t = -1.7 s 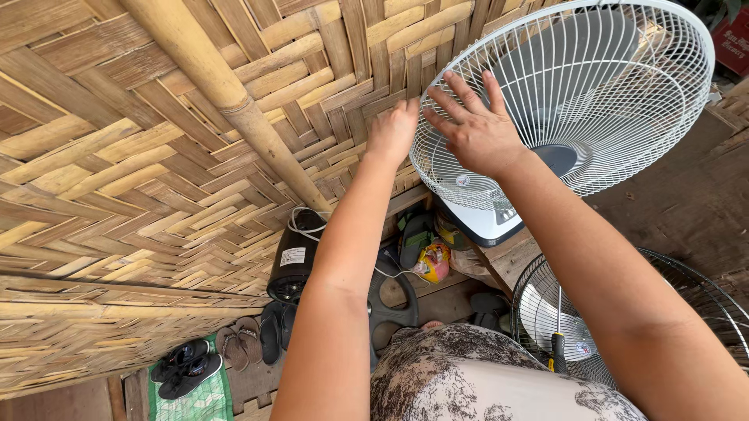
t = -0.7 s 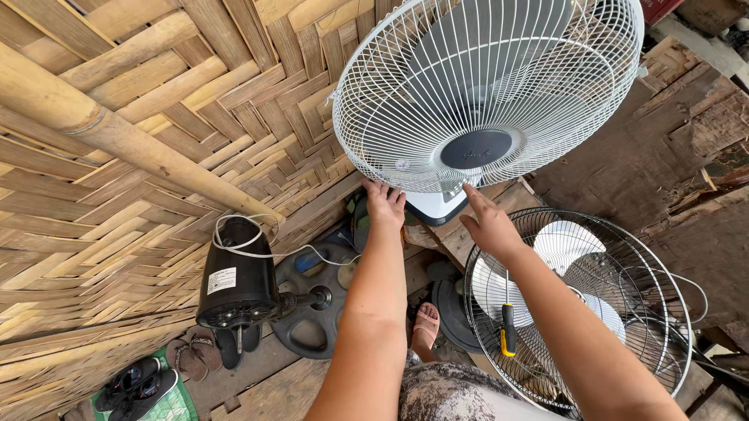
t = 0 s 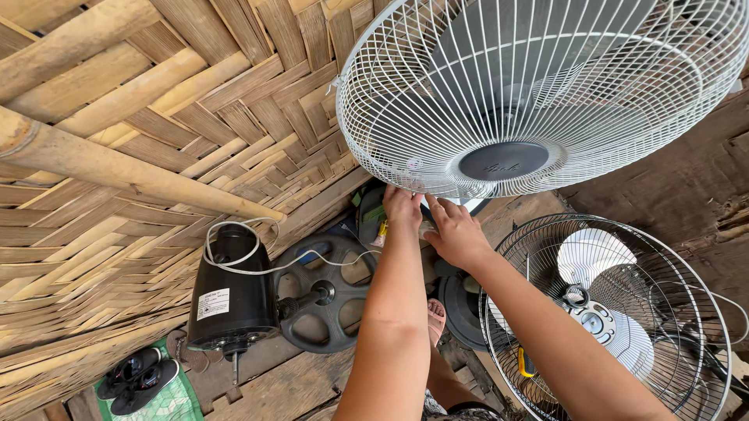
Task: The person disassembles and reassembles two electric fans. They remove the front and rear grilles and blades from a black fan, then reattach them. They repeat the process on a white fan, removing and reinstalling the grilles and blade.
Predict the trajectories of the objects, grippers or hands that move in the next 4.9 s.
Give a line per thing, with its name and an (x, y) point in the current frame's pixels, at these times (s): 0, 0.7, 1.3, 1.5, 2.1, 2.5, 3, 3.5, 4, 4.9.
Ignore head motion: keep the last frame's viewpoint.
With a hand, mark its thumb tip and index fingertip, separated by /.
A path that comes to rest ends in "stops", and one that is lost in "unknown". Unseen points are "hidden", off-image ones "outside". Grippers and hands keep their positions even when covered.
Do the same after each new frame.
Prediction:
white front fan grille: (527, 99) (529, 99) (511, 90) (490, 92) (479, 88) (480, 90) (529, 104) (523, 103) (493, 150) (519, 389)
left hand: (407, 179)/(400, 167) (402, 175)/(400, 169) (428, 182)/(439, 171) (445, 198)/(474, 180) (453, 186)/(479, 166) (430, 186)/(432, 187) (355, 138)/(367, 128) (346, 142)/(347, 133) (316, 182)/(336, 160) (366, 276)/(395, 264)
right hand: (428, 236)/(431, 193) (437, 214)/(430, 185) (522, 203)/(534, 187) (542, 184)/(533, 175) (535, 174)/(532, 173) (604, 162)/(592, 153) (726, 131)/(696, 122) (748, 116)/(711, 117) (711, 169)/(663, 141) outside

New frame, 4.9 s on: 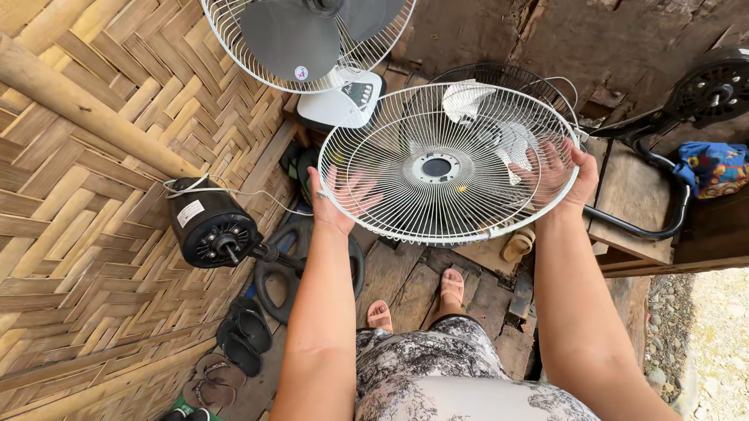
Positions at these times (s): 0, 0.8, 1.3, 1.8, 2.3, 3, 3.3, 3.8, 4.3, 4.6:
white front fan grille: (445, 164) (508, 101) (538, 85) (508, 93) (476, 100) stops
gray three-blade fan propeller: (314, 21) (314, 21) (314, 21) (314, 21) (314, 21) (314, 21) (314, 21) (314, 21) (314, 21) outside
left hand: (307, 167)/(334, 163) (436, 158)/(421, 147) (459, 141)/(452, 137) (458, 168)/(455, 172) (450, 168)/(439, 165) (405, 189)/(396, 172) (390, 181)/(380, 164) (361, 141)/(363, 136) (288, 53)/(282, 48) (281, 4)/outside
right hand: (576, 152)/(564, 142) (578, 141)/(562, 142) (577, 148)/(582, 138) (577, 156)/(586, 152) (538, 136)/(560, 112) (460, 141)/(467, 110) (432, 128)/(436, 98) (399, 94)/(401, 68) (338, 26)/(339, 28) (323, 13)/(334, 36)

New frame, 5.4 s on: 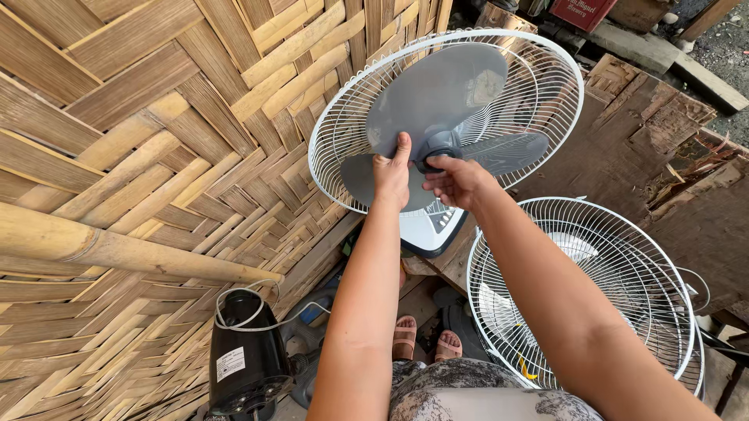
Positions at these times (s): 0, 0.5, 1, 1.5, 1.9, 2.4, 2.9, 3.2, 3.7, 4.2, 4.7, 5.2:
gray three-blade fan propeller: (439, 136) (438, 142) (437, 143) (434, 143) (441, 144) (439, 148) (439, 149) (437, 150) (438, 149) (440, 149) stops
right hand: (430, 160)/(435, 176) (428, 171)/(444, 187) (426, 166)/(453, 178) (448, 154)/(434, 182) (450, 157)/(452, 179) (446, 161)/(443, 178) (451, 161)/(444, 180) (452, 159)/(444, 180) (451, 159)/(436, 181) (441, 160)/(446, 175) (456, 159)/(439, 184) (447, 163)/(445, 181)

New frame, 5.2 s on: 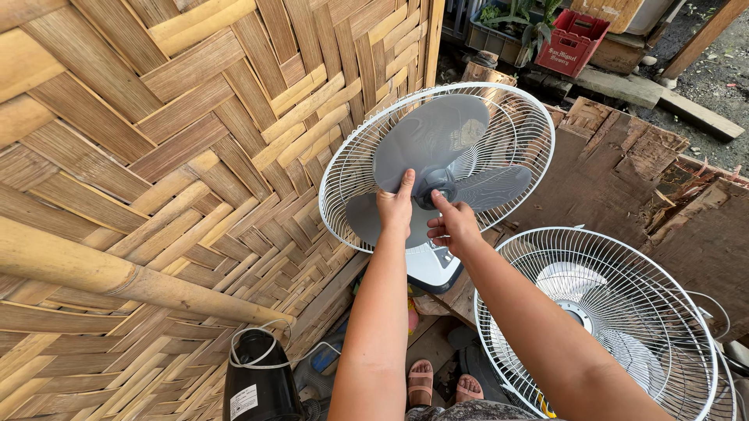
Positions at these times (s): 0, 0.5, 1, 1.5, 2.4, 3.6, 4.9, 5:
gray three-blade fan propeller: (435, 181) (434, 182) (433, 182) (413, 181) (413, 181) (442, 167) (542, 242) (562, 260)
dark gray blade cap: (438, 196) (438, 198) (446, 206) (488, 245) (549, 306) hidden hidden hidden
left hand: (411, 170)/(405, 168) (410, 170)/(404, 169) (405, 168)/(403, 166) (386, 197)/(367, 195) (483, 287)/(483, 289) (435, 188)/(418, 175) (522, 251)/(510, 241) (540, 267)/(530, 253)
right hand: (441, 192)/(441, 209) (449, 193)/(433, 211) (461, 202)/(442, 218) (482, 243)/(480, 248) (535, 319)/(556, 314) (440, 191)/(459, 160) (543, 242)/(554, 237) (564, 258)/(573, 261)

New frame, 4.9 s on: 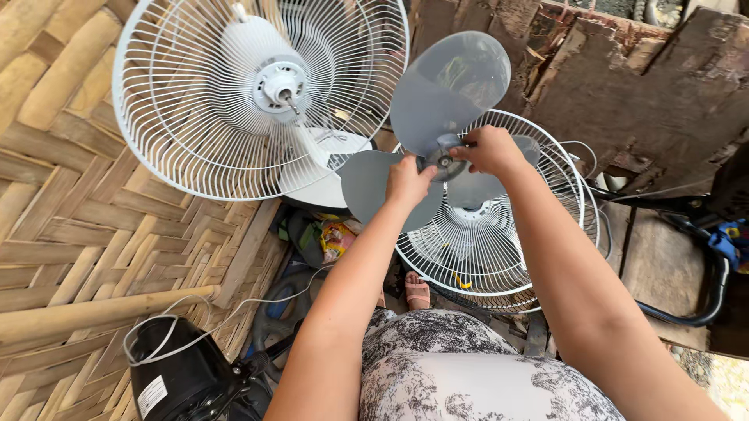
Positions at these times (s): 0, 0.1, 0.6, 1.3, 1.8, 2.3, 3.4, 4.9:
gray three-blade fan propeller: (445, 157) (469, 169) (495, 198) (515, 210) stops
white rear grille lock nut: (281, 89) (281, 89) (281, 89) (281, 89) (281, 89) (314, 103) (306, 106) (307, 110)
left hand: (434, 169)/(423, 161) (455, 180)/(446, 168) (470, 216)/(466, 198) (441, 179)/(441, 158) (291, 125)/(285, 108) (281, 3)/outside (253, 24)/outside (257, 25)/(261, 11)
right hand: (451, 155)/(463, 147) (475, 166)/(484, 167) (504, 196)/(510, 204) (445, 155)/(448, 145) (358, 110)/(355, 114) (332, 98)/(339, 110) (323, 100)/(339, 118) (319, 127)/(347, 118)

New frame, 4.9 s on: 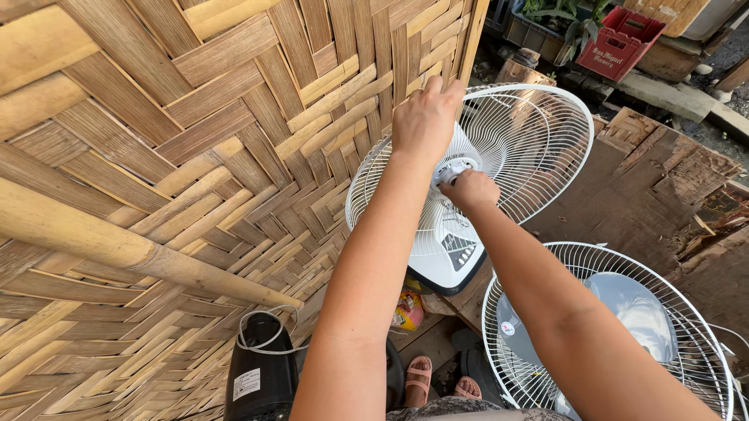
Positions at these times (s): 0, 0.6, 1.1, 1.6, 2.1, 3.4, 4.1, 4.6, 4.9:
left hand: (443, 104)/(451, 95) (441, 105)/(452, 87) (433, 106)/(443, 94) (430, 110)/(442, 95) stops
right hand: (438, 189)/(464, 189) (443, 184)/(472, 175) (452, 180)/(471, 166) (449, 186)/(459, 175) (457, 173)/(468, 177) (476, 176)/(471, 183) (498, 181)/(485, 187) (461, 175)/(473, 176) (471, 174)/(457, 184)

